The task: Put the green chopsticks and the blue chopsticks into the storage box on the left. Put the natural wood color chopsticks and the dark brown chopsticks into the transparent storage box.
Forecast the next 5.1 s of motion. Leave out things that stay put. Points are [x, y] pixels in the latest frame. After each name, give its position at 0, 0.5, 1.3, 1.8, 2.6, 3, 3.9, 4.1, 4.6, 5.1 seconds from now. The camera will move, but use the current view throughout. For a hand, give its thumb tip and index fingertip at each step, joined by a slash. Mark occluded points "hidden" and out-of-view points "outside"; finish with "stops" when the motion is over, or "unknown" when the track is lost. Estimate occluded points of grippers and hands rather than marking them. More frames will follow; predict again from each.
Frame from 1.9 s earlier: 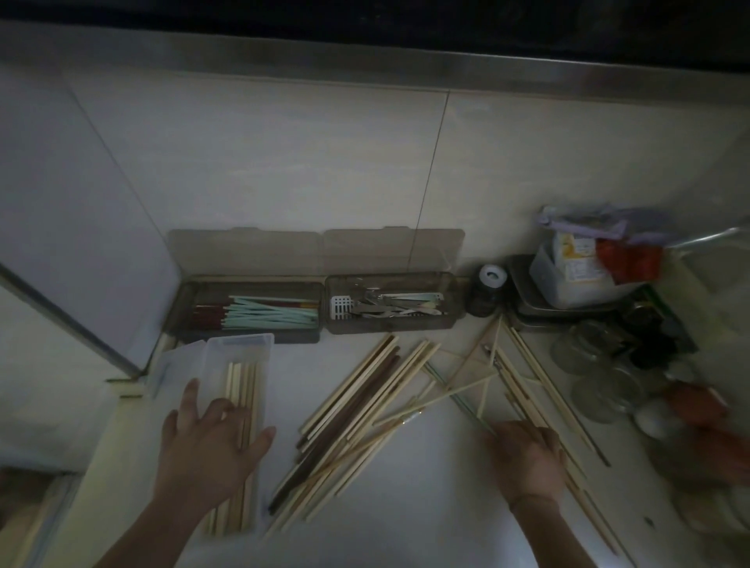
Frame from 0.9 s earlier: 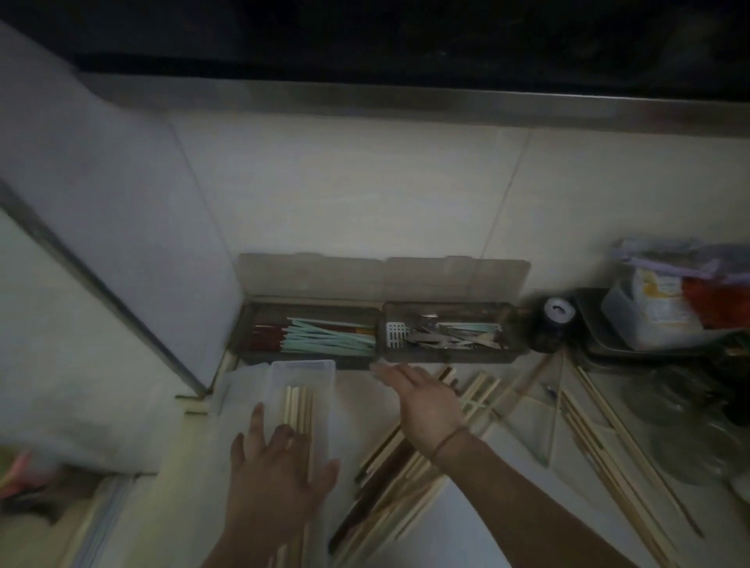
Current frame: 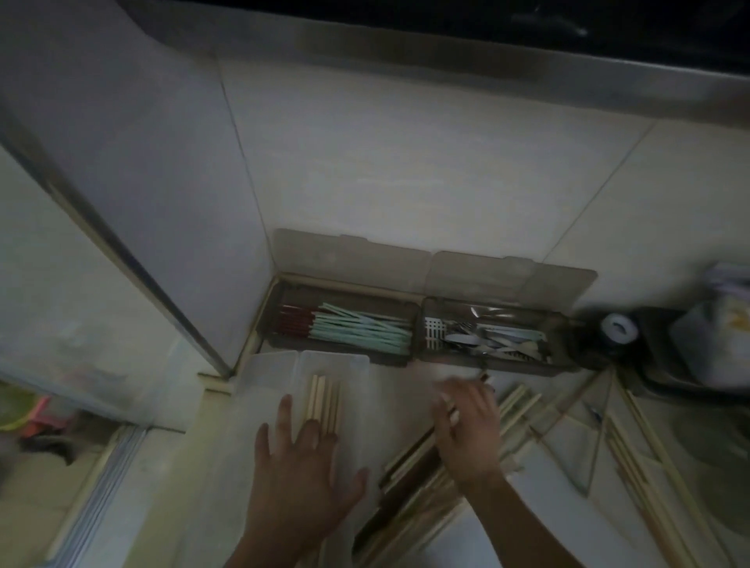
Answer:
transparent storage box: [328, 451] [328, 451] [328, 451] [328, 451] [328, 451] [319, 504] [300, 531] [312, 532] [317, 542] [317, 542]
green chopstick: [558, 461] [560, 461] [626, 475] [351, 315] hidden hidden hidden hidden hidden hidden
wooden chopstick with silver label: [455, 499] [455, 499] [455, 499] [452, 503] [446, 511] [496, 515] [286, 565] outside stops
natural wood chopstick: hidden hidden hidden hidden hidden hidden hidden hidden [491, 516] [550, 532]
left hand: [362, 475]/[327, 454] [361, 470]/[330, 457] [361, 465]/[329, 451] [366, 476]/[329, 456] [368, 468]/[333, 424] [344, 486]/[335, 446] [276, 539]/[301, 461] [281, 539]/[307, 463] [285, 540]/[317, 466] [299, 535]/[328, 459]
right hand: [442, 395]/[437, 389] [574, 486]/[568, 491] [679, 450]/[664, 460] [368, 321]/[351, 309] [448, 525]/[453, 504] [495, 525]/[486, 515] [329, 509]/[319, 487] [443, 513]/[442, 488] [476, 527]/[476, 514] [673, 470]/[710, 469]

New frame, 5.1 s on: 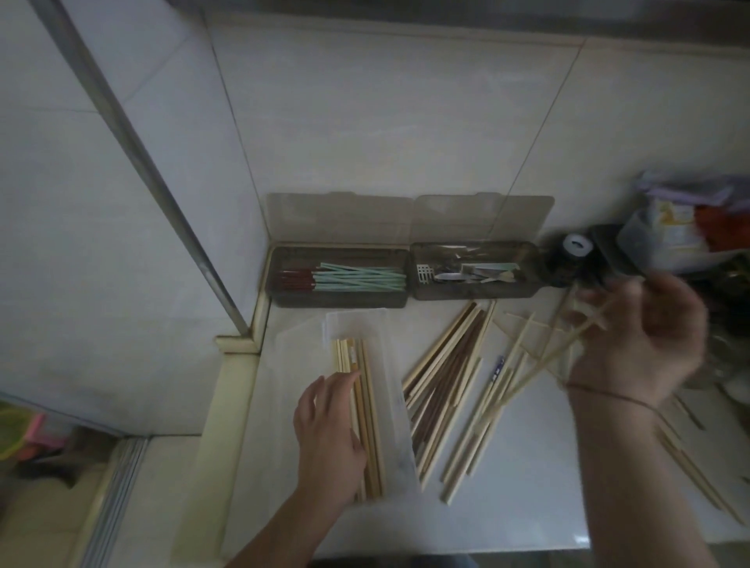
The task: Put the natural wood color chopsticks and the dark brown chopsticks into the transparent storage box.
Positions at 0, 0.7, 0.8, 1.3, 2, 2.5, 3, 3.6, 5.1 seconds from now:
transparent storage box: [366, 405] [366, 405] [366, 405] [366, 405] [366, 405] [366, 405] [376, 405] [378, 390] [374, 389]
natural wood chopstick: [547, 360] [388, 413] [389, 417] hidden hidden hidden hidden hidden hidden
natural wood chopstick: hidden hidden hidden [484, 421] [507, 432] [399, 358] [387, 415] hidden hidden
left hand: [341, 444]/[356, 375] [343, 434]/[349, 375] [349, 430]/[353, 372] [350, 434]/[356, 381] [339, 446]/[362, 386] [342, 436]/[359, 382] [386, 430]/[362, 376] [422, 501]/[388, 391] [420, 491]/[374, 390]
right hand: [625, 283]/[648, 274] [376, 368]/[370, 360] [371, 378]/[369, 378] [378, 381]/[366, 380] [499, 411]/[504, 419] [398, 380]/[386, 382] [379, 427]/[380, 404] [493, 417]/[496, 393] [420, 379]/[419, 364]

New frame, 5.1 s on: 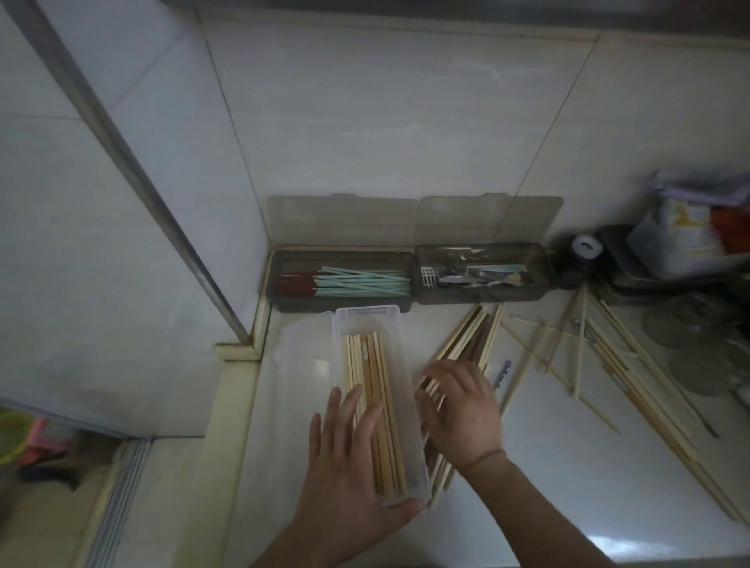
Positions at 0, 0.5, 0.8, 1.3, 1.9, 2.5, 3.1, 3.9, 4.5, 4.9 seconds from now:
natural wood chopstick: hidden hidden [514, 367] [442, 374] [390, 413] hidden hidden hidden hidden hidden
natural wood chopstick: hidden hidden hidden hidden hidden [447, 352] [447, 352] [445, 354] [438, 354] [405, 349]
left hand: [427, 508]/[379, 401] [427, 508]/[382, 404] [426, 507]/[382, 402] [427, 508]/[380, 402] [428, 503]/[378, 401] [425, 505]/[383, 403] [428, 503]/[384, 405] [426, 501]/[385, 407] [426, 501]/[385, 409] [422, 504]/[384, 469]
right hand: [426, 390]/[424, 373] [478, 426]/[482, 413] [525, 394]/[525, 380] [479, 305]/[489, 275] [384, 380]/[380, 349] [444, 397]/[450, 398] [444, 375]/[427, 354] [468, 401]/[442, 387] [462, 331]/[455, 328] [408, 335]/[416, 272]

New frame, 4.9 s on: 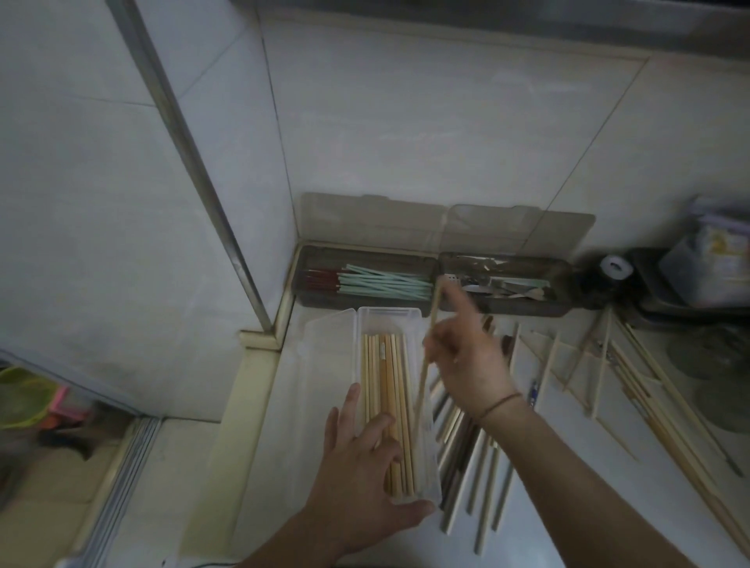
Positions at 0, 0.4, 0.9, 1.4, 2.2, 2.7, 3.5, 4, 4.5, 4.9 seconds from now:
natural wood chopstick: [428, 351] [413, 396] hidden hidden hidden hidden hidden hidden hidden hidden
natural wood chopstick: hidden hidden [458, 367] [454, 388] [411, 398] hidden hidden hidden hidden hidden
dark brown chopstick: hidden hidden [463, 369] [459, 385] [442, 357] stops
natural wood chopstick: hidden hidden hidden hidden [474, 380] [474, 380] [472, 384] [471, 348] [405, 413] hidden
left hand: [432, 508]/[395, 469] [431, 509]/[396, 471] [432, 507]/[393, 473] [431, 508]/[393, 475] [434, 508]/[394, 430] [436, 502]/[390, 432] stops
right hand: [431, 338]/[445, 277] [414, 399]/[410, 390] [459, 396]/[445, 375] [476, 406]/[443, 392] [432, 467]/[409, 422] [441, 394]/[432, 386] [468, 391]/[478, 391] [462, 367]/[454, 383] [407, 440]/[411, 455] [467, 404]/[482, 407]

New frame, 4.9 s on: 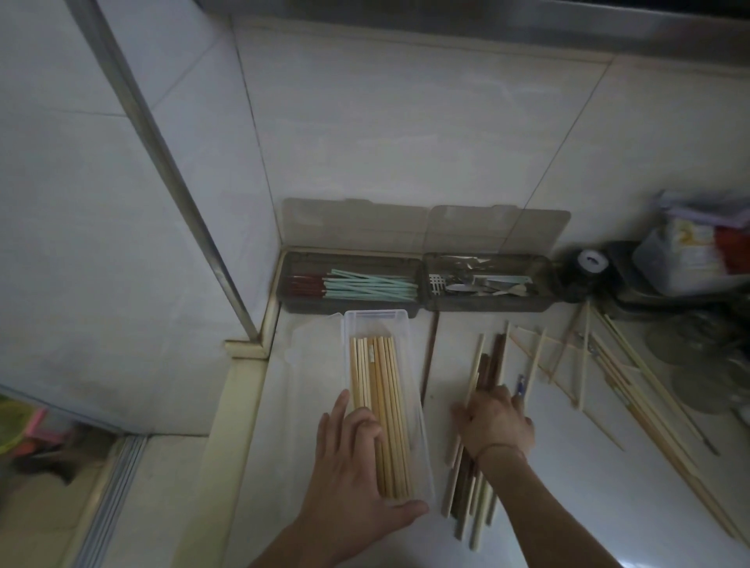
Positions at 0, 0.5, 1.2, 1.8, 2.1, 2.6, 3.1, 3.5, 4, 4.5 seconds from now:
natural wood chopstick: [466, 402] [461, 403] [394, 384] hidden hidden hidden hidden hidden hidden hidden
natural wood chopstick: hidden hidden hidden [463, 456] [463, 458] [458, 456] [466, 395] [391, 405] [382, 404] [382, 404]
wooden chopstick with blue pattern: [506, 445] [506, 445] [506, 445] [506, 445] [506, 445] [506, 445] [506, 445] [506, 445] [506, 445] [506, 462]
right hand: [457, 402]/[471, 404] [450, 407]/[468, 400] [404, 422]/[405, 430] [447, 401]/[442, 400] [462, 418]/[476, 423] [457, 430]/[473, 426] [468, 375]/[474, 386] [395, 405]/[402, 417] [447, 400]/[443, 400] [508, 442]/[511, 457]

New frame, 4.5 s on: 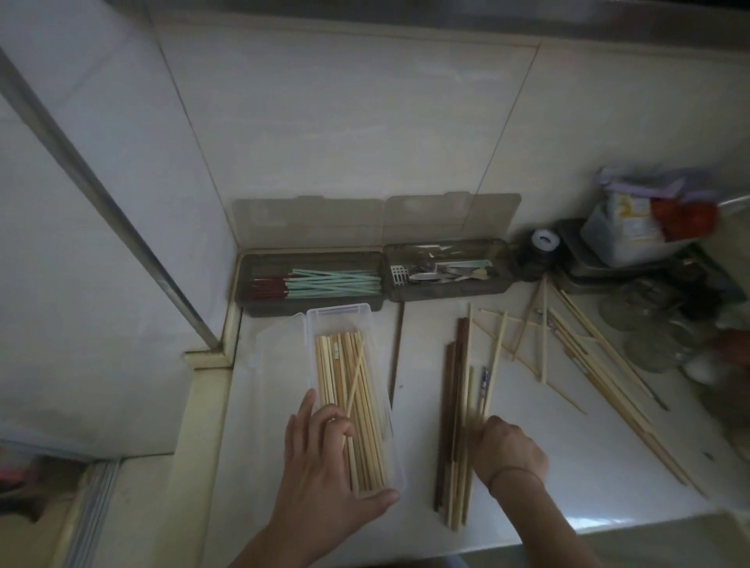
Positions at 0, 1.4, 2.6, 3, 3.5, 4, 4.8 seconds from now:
wooden chopstick with blue pattern: [475, 440] [370, 402] [382, 406] stops
pale wooden chopstick: [493, 374] [493, 374] [499, 381] [425, 345] [358, 386] hidden hidden
natural wood chopstick: hidden [466, 431] [466, 431] [466, 431] [466, 431] [466, 431] [499, 442]
left hand: [398, 497]/[352, 435] [400, 497]/[351, 436] [370, 444]/[357, 411] [357, 424]/[349, 403] [345, 429]/[349, 421] [367, 471]/[365, 426] [354, 438]/[381, 417]
right hand: [476, 422]/[480, 435] [357, 412]/[375, 412] [496, 395]/[486, 362] [416, 395]/[396, 397] [376, 432]/[364, 412] [440, 395]/[429, 391] [483, 401]/[480, 385]

